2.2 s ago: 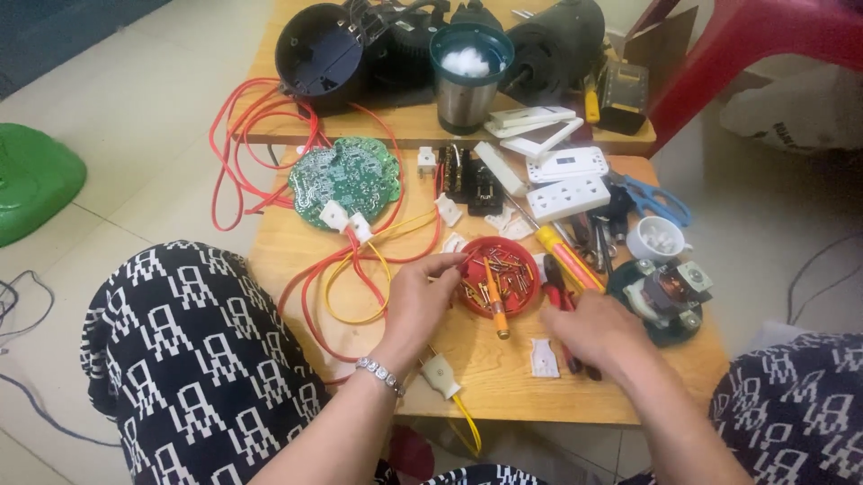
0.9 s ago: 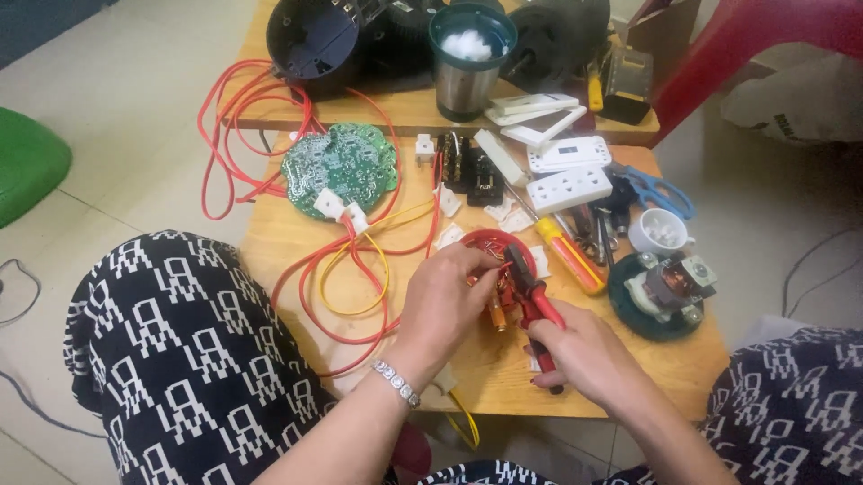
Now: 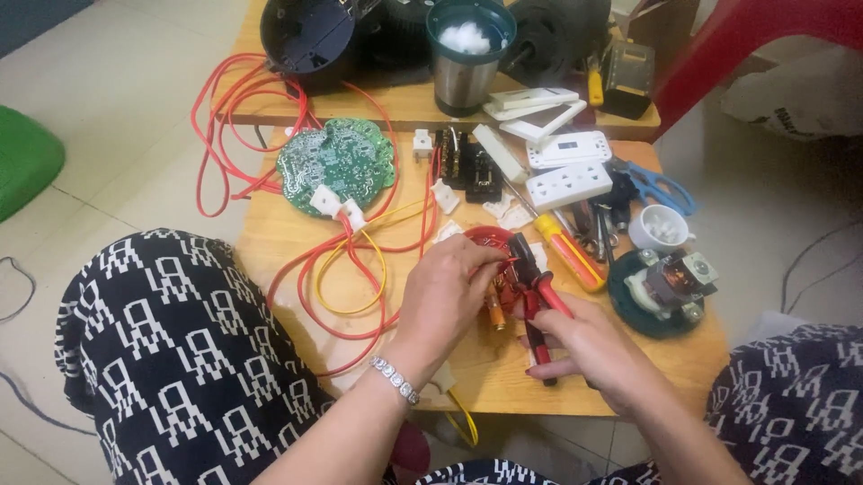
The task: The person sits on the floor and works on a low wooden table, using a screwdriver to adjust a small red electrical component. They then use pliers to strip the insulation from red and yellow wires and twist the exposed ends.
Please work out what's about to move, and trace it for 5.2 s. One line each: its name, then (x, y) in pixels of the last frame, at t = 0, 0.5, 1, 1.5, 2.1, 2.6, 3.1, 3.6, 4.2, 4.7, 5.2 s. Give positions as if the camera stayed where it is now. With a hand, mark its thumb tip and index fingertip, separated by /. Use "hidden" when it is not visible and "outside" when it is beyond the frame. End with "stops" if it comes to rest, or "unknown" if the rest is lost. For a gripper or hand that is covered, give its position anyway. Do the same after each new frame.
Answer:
red electrical wire: (504, 260) (504, 261) (503, 262) (502, 262) (493, 255) (490, 255) (479, 251) (477, 242) (475, 244) (463, 247) (448, 242)
left hand: (493, 269)/(498, 260) (492, 270)/(498, 263) (493, 271)/(498, 266) (493, 269)/(497, 264) (488, 263)/(490, 259) (488, 263)/(486, 264) (473, 258)/(480, 265) (469, 257)/(478, 244) (467, 256)/(475, 247) (460, 259)/(457, 253) (441, 255)/(446, 241)
right hand: (539, 317)/(520, 320) (536, 317)/(519, 323) (539, 323)/(525, 331) (532, 322)/(527, 340) (526, 316)/(509, 323) (526, 314)/(515, 328) (531, 306)/(517, 316) (546, 283)/(505, 305) (548, 296)/(503, 298) (538, 300)/(506, 295) (538, 298)/(510, 295)

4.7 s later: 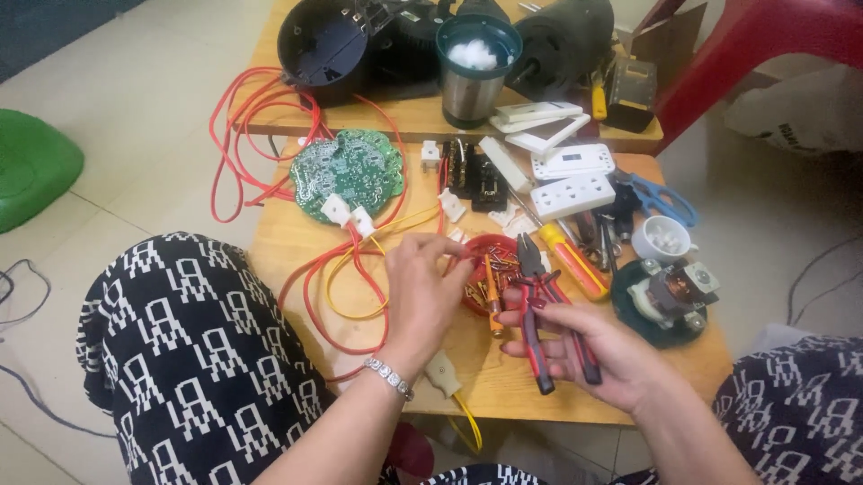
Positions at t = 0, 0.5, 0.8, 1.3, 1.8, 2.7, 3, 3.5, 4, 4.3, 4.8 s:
red and black pliers: (535, 284) (535, 283) (535, 278) (543, 285) (538, 284) (535, 291) (535, 295) stops
red electrical wire: (469, 255) (454, 250) (463, 241) (489, 249) (498, 254) (503, 262) (503, 262) (505, 264) (505, 266) (504, 272) (485, 256)
left hand: (466, 266)/(463, 261) (448, 263)/(453, 249) (459, 250)/(466, 249) (482, 258)/(487, 253) (492, 264)/(497, 258) (494, 271)/(494, 266) (494, 271)/(494, 268) (495, 274)/(498, 268) (494, 276)/(497, 269) (493, 279)/(498, 274) (480, 264)/(483, 259)
right hand: (543, 307)/(511, 303) (543, 306)/(515, 302) (539, 305)/(519, 298) (545, 313)/(530, 312) (537, 313)/(526, 317) (535, 318)/(527, 325) (539, 322)/(527, 338) (539, 326)/(529, 338) (541, 327)/(530, 340) (540, 333)/(526, 341) (536, 326)/(528, 340)

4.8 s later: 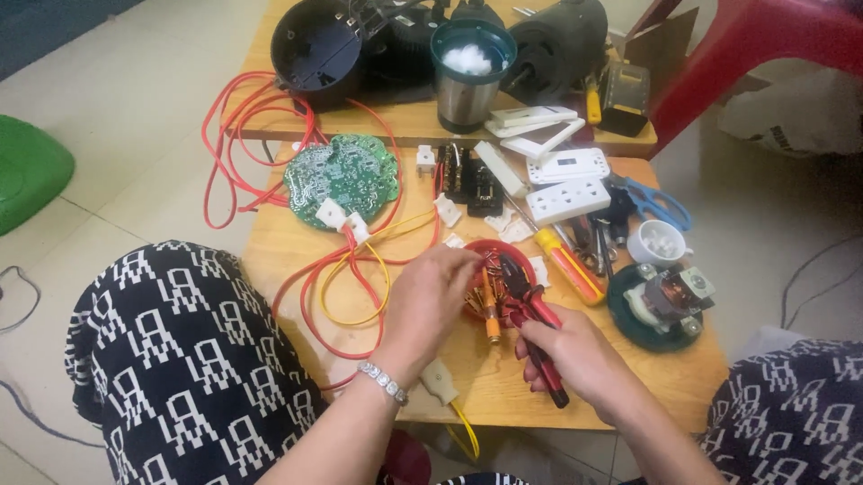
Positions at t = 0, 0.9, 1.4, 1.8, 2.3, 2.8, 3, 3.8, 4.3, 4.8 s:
red and black pliers: (526, 304) (522, 300) (523, 297) (525, 296) (521, 295) (532, 294) (541, 292) (510, 305) stops
red electrical wire: (479, 260) (444, 249) (458, 260) (453, 264) (469, 260) (467, 255) (467, 256) (467, 260) (470, 264) (473, 265)
small orange screwdriver: (489, 307) (489, 307) (489, 307) (489, 307) (489, 307) (509, 284) (510, 283) (530, 293) stops
left hand: (473, 268)/(477, 263) (449, 258)/(455, 255) (460, 285)/(462, 272) (460, 287)/(458, 284) (461, 269)/(465, 269) (467, 267)/(473, 266) (466, 268)/(473, 265) (462, 271)/(469, 270) (467, 275)/(474, 279) (469, 280)/(474, 287)
right hand: (529, 329)/(521, 344) (536, 314)/(501, 320) (540, 304)/(497, 312) (544, 309)/(502, 317) (533, 316)/(502, 325) (535, 323)/(530, 329) (541, 323)/(544, 321) (514, 331)/(511, 338) (511, 329)/(504, 336) (512, 329)/(507, 331)

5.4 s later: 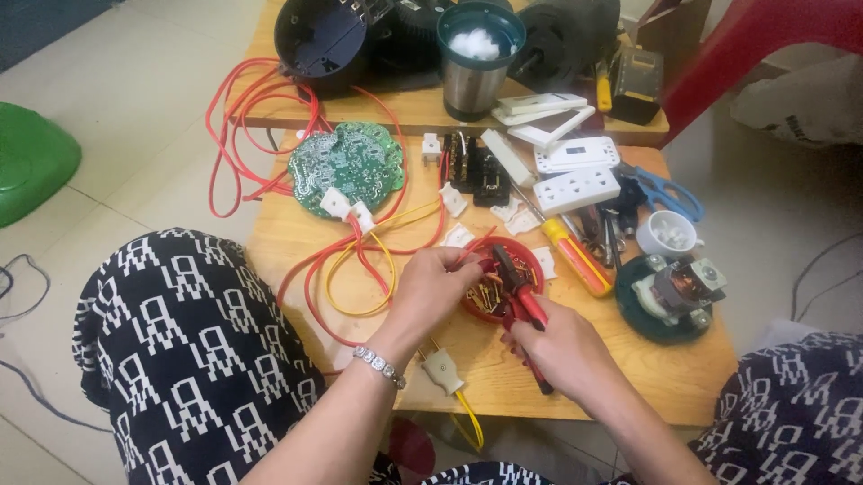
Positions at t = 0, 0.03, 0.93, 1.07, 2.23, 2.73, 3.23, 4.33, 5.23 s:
right hand: (520, 329)/(508, 334) (521, 327)/(509, 335) (521, 325)/(519, 341) (524, 324)/(523, 332) (525, 320)/(515, 328) (518, 318)/(500, 326) (520, 322)/(506, 323) (520, 310)/(498, 323) (520, 318)/(503, 325)

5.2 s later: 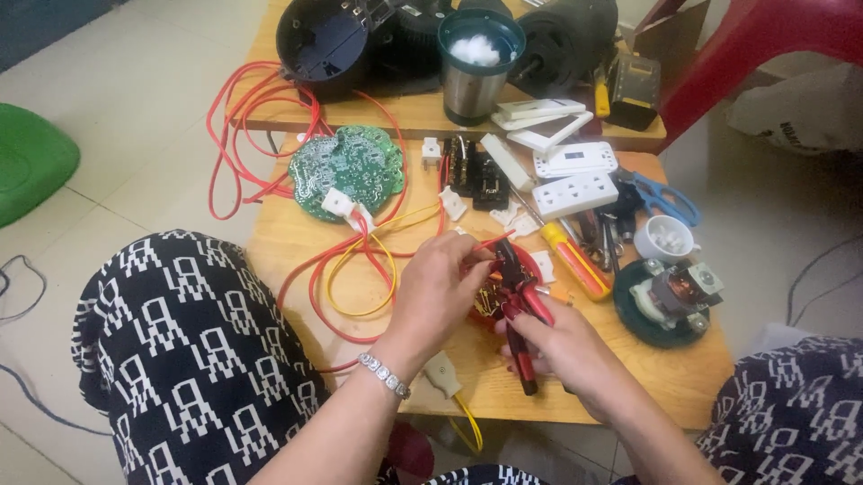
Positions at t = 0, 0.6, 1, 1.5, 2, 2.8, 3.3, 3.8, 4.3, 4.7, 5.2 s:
red and black pliers: (519, 292) (523, 296) (517, 287) (521, 290) (520, 287) (520, 291) (520, 291) (521, 293) (517, 285) (517, 286) (531, 278)
red electrical wire: (488, 245) (492, 250) (479, 240) (489, 246) (483, 246) (488, 245) (488, 245) (487, 246) (478, 239) (476, 237) (471, 241)
left hand: (486, 267)/(479, 268) (487, 266)/(481, 262) (476, 257)/(474, 269) (480, 265)/(479, 284) (486, 257)/(490, 273) (486, 265)/(485, 273) (486, 265)/(479, 271) (485, 269)/(474, 270) (488, 261)/(486, 265) (485, 260)/(488, 262) (492, 265)/(476, 235)
right hand: (520, 320)/(503, 327) (525, 321)/(514, 332) (515, 312)/(496, 307) (521, 319)/(507, 331) (521, 315)/(502, 316) (521, 319)/(503, 327) (521, 319)/(504, 326) (523, 321)/(510, 331) (521, 311)/(500, 303) (527, 310)/(503, 307) (529, 306)/(510, 310)

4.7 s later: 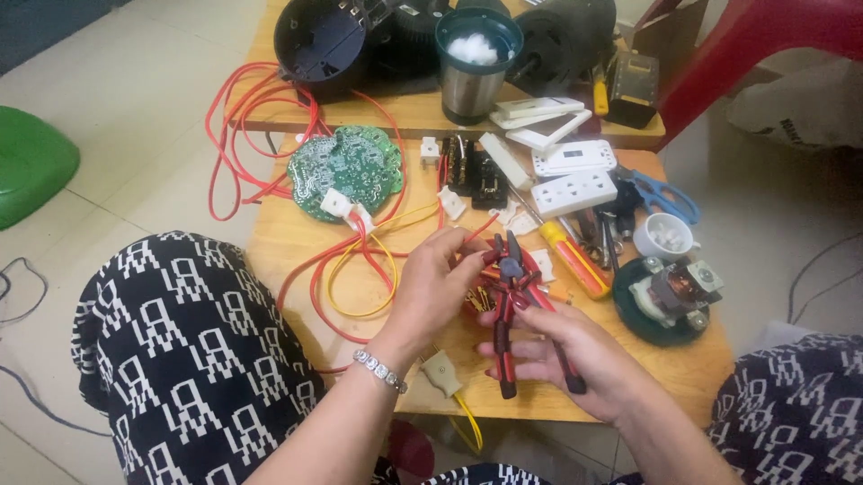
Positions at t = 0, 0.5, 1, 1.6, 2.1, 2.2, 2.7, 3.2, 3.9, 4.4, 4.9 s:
red and black pliers: (516, 286) (530, 278) (532, 277) (505, 297) (487, 317) (485, 320) (480, 319) (479, 315) (453, 315) stops
red electrical wire: (475, 237) (470, 241) (474, 264) (446, 242) (444, 250) (443, 250) (444, 252) (442, 252) (422, 255) stops
left hand: (483, 260)/(487, 262) (491, 265)/(475, 235) (475, 266)/(494, 288) (429, 229)/(437, 229) (433, 234)/(446, 228) (432, 233)/(444, 228) (435, 235)/(448, 230) (436, 236)/(450, 231) (415, 234)/(426, 223) (410, 231)/(420, 223) (410, 227)/(421, 219)
right hand: (526, 310)/(502, 307) (528, 306)/(509, 310) (534, 310)/(515, 309) (507, 324)/(486, 329) (497, 342)/(480, 345) (497, 346)/(477, 351) (488, 345)/(471, 349) (489, 341)/(474, 346) (456, 343)/(445, 349) (454, 353)/(440, 362) (455, 349)/(444, 363)

